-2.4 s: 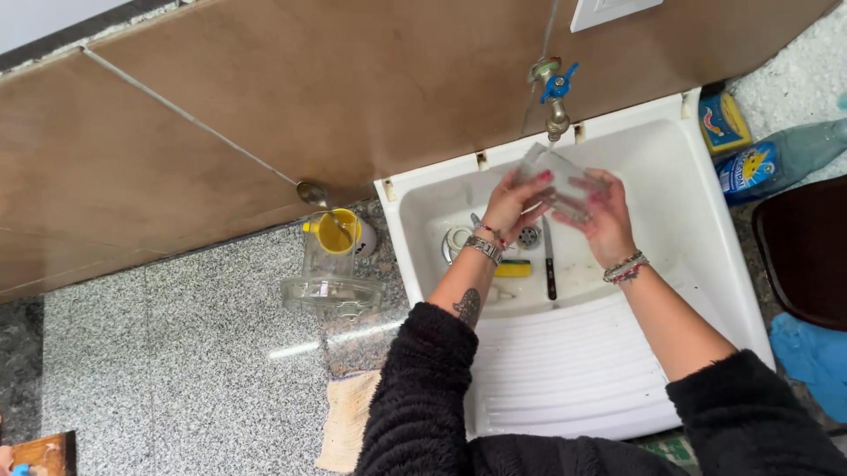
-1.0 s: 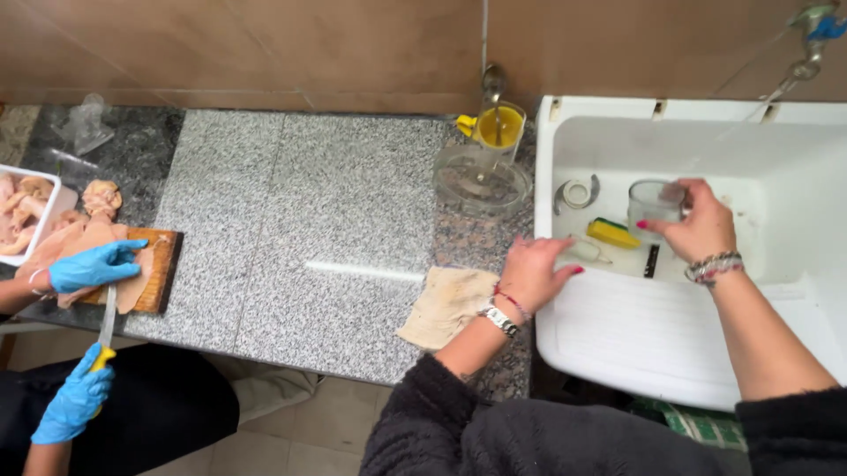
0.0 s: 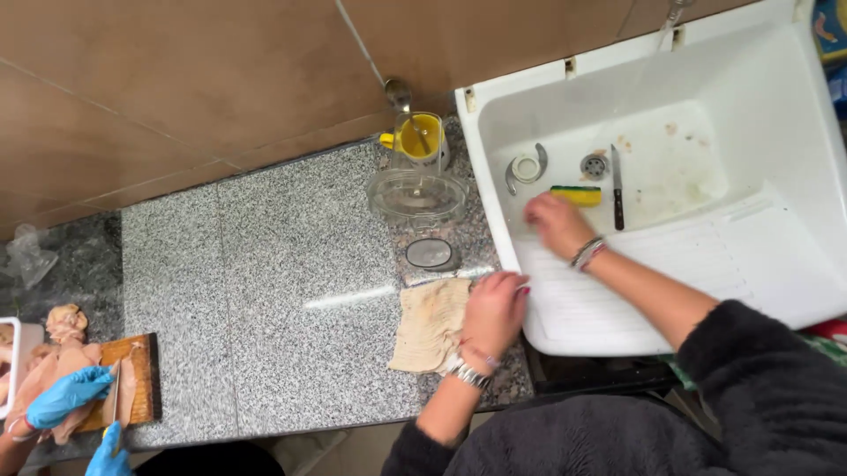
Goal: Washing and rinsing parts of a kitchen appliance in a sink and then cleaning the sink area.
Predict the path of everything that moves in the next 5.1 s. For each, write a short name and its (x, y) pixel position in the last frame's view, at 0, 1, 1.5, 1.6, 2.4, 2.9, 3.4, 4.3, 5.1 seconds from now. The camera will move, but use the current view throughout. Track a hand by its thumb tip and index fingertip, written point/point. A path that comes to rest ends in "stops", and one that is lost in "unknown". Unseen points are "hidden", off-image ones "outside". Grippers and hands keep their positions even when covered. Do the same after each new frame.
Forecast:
white ring with curved chopper blades: (527, 168) (555, 154) (598, 123) (608, 126) (625, 104) (616, 119) (604, 126) (610, 109) (635, 97)
yellow and green sponge: (577, 194) (626, 133) (649, 125) (666, 110) (637, 102) (638, 121) (645, 143) (667, 155) (645, 179)
left hand: (523, 291)/(525, 280) (566, 171)/(537, 151) (606, 137)/(599, 116) (618, 144)/(607, 119) (601, 85)/(624, 101) (606, 111)/(620, 120) (593, 115)/(608, 127) (605, 92)/(616, 109) (617, 78)/(615, 89)
right hand: (540, 220)/(531, 218) (629, 121)/(618, 121) (660, 131)/(648, 120) (677, 123)/(658, 111) (642, 115)/(638, 93) (641, 134)/(627, 127) (649, 152)/(634, 147) (643, 172)/(646, 159) (657, 102)/(656, 92)

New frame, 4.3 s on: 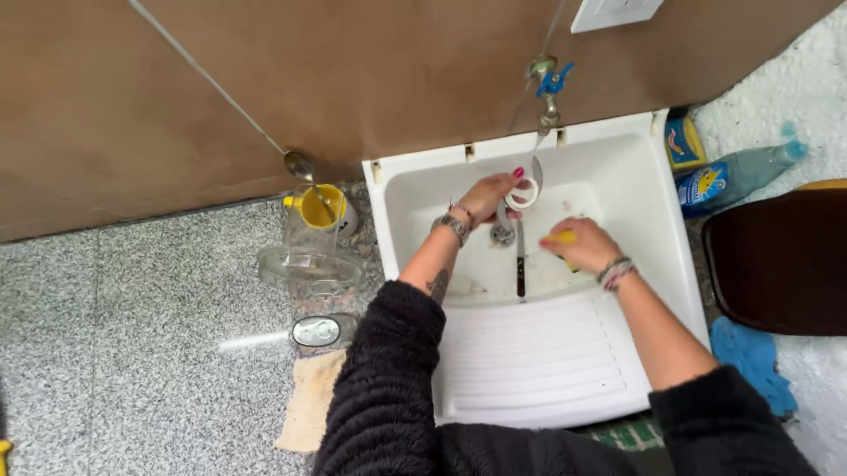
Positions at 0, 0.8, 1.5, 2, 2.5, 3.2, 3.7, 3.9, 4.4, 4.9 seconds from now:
white ring with curved chopper blades: (521, 192) (542, 188) (541, 180) (505, 189) (518, 189) (521, 180) (516, 187) (523, 185) (523, 177) (522, 162)
yellow and green sponge: (565, 243) (538, 271) stops
left hand: (518, 175)/(529, 190) (527, 166)/(526, 175) (521, 177)/(513, 159) (483, 193)/(491, 202) (496, 169)/(527, 189) (501, 163)/(518, 150) (503, 169)/(513, 154) (512, 166)/(524, 149) (528, 193)/(526, 145) (517, 171)/(515, 145)
right hand: (550, 250)/(554, 239) (564, 190)/(563, 181) (561, 188)/(562, 180) (539, 161)/(537, 163) (547, 183)/(543, 174) (555, 167)/(541, 165) (537, 165)/(533, 162) (551, 164)/(540, 158) (543, 162)/(540, 156) (549, 153)/(543, 141)

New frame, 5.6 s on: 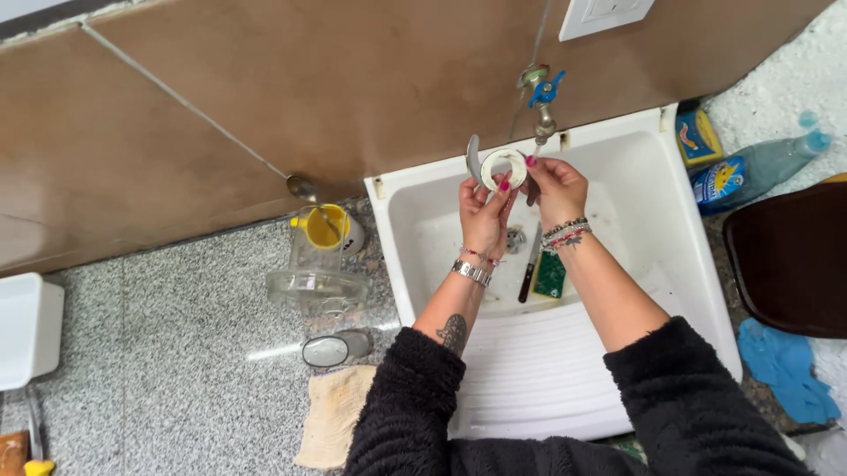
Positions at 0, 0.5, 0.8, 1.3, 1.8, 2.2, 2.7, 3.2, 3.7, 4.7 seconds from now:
white ring with curved chopper blades: (503, 171) (509, 171) (513, 174) (523, 187) (522, 230) (460, 272) (392, 325) (382, 352) stops
yellow and green sponge: (549, 274) (549, 274) (549, 274) (549, 274) (549, 274) (549, 274) (549, 274) (549, 286) (569, 267) (539, 294)
dark-handled knife: (531, 264) (531, 264) (531, 264) (531, 264) (531, 264) (531, 264) (531, 264) (539, 266) (539, 259) (535, 174)
left hand: (504, 188)/(486, 176) (500, 189)/(490, 176) (506, 190)/(497, 177) (513, 203)/(507, 187) (510, 244)/(492, 207) (503, 377)/(498, 350) (504, 362)/(502, 339) (528, 292)/(525, 294) (538, 281)/(532, 286) (549, 185)/(534, 185)
right hand: (533, 160)/(528, 166) (541, 187)/(537, 172) (545, 159)/(538, 162) (542, 149)/(548, 165) (543, 238)/(532, 217) (465, 292)/(466, 266) (407, 345)/(396, 331) (554, 305)/(544, 269) (567, 267)/(571, 260) (542, 253)/(559, 235)

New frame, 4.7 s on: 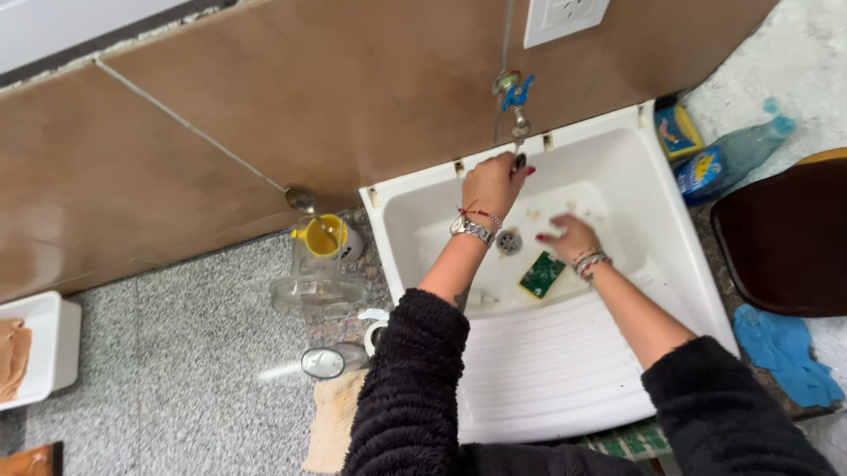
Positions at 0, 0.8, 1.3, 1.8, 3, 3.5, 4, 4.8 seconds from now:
yellow and green sponge: (541, 274) (541, 274) (541, 274) (537, 296) (520, 204) (519, 206) (529, 289) (529, 289)
dark-handled knife: (517, 159) (357, 187) (320, 207) (343, 213) stops
white plastic spindle: (478, 297) hidden hidden hidden (504, 203) (509, 209) (509, 205) (524, 189)
left hand: (529, 168)/(516, 169) (468, 327)/(468, 327) (445, 291)/(448, 293) (474, 305)/(475, 297) (505, 202)/(501, 211) (503, 199)/(514, 206) (500, 192)/(524, 201) (515, 205)/(513, 174)
right hand: (535, 239)/(551, 221) (366, 183)/(359, 180) (337, 200)/(343, 195) (549, 285)/(529, 282) (514, 180)/(516, 198) (522, 203)/(523, 190) (529, 181)/(516, 175) (523, 187)/(516, 186)

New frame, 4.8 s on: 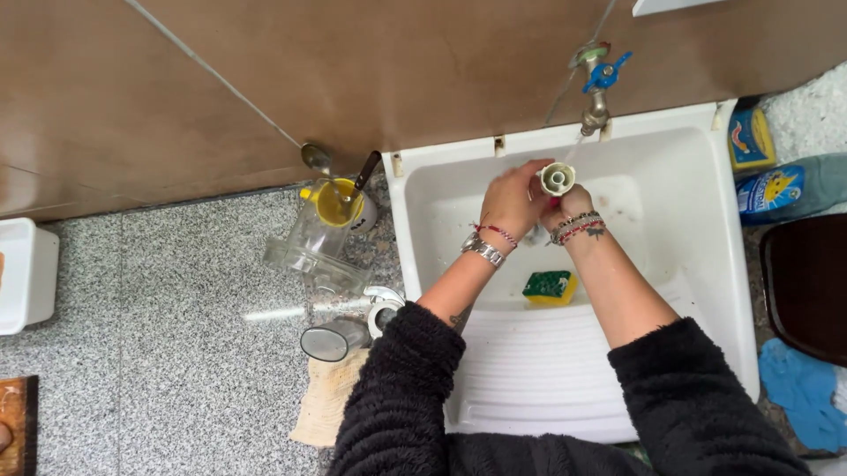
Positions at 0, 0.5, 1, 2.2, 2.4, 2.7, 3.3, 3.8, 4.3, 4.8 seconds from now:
white plastic spindle: (557, 178) (558, 177) (565, 182) (523, 213) (523, 227) (540, 206) (553, 181) (544, 179) (540, 183) (535, 184)
left hand: (548, 197)/(551, 161) (552, 196)/(553, 157) (550, 200)/(555, 155) (476, 218)/(478, 200) (482, 232)/(482, 215) (486, 239)/(486, 220) (549, 202)/(551, 163) (550, 196)/(549, 161) (534, 194)/(546, 167) (526, 191)/(539, 175)
right hand: (552, 173)/(545, 171) (596, 175)/(580, 171) (553, 199)/(569, 160) (524, 195)/(516, 203) (526, 203)/(524, 206) (522, 222)/(532, 194) (547, 196)/(570, 183) (558, 214)/(551, 192) (561, 208)/(546, 192) (569, 177)/(550, 184)

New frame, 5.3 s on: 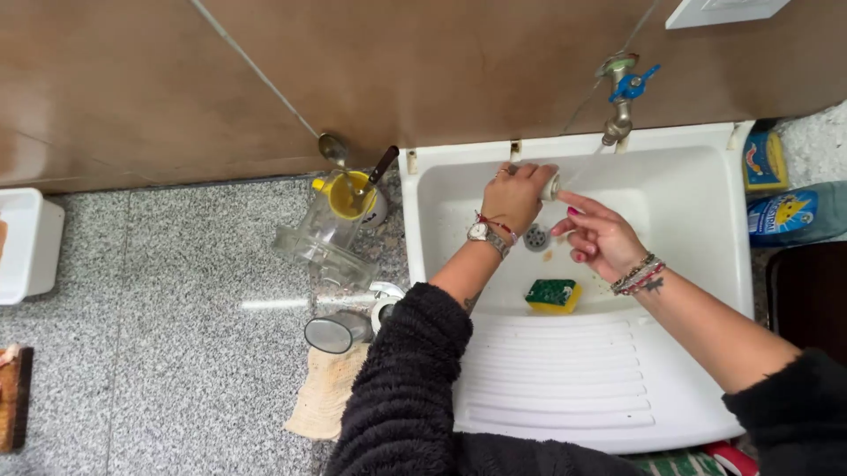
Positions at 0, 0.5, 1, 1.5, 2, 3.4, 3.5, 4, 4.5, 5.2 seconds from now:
white plastic spindle: (547, 184) (553, 218) (548, 203) (540, 220) (558, 192) (549, 245) (575, 249) (527, 235) (547, 232) (587, 156)
left hand: (536, 191)/(554, 166) (546, 239)/(562, 204) (558, 222)/(554, 187) (521, 248)/(502, 239) (512, 291)/(496, 282) (526, 315)/(516, 278) (507, 348)/(500, 321) (414, 369)/(412, 359) (458, 347)/(455, 339) (496, 295)/(496, 288)
right hand: (575, 214)/(555, 198) (597, 244)/(561, 227) (558, 202)/(563, 186) (536, 210)/(545, 203) (540, 206)/(552, 181) (544, 236)/(532, 246) (550, 232)/(530, 238) (556, 223)/(514, 231) (575, 206)/(531, 221) (610, 147)/(572, 154)

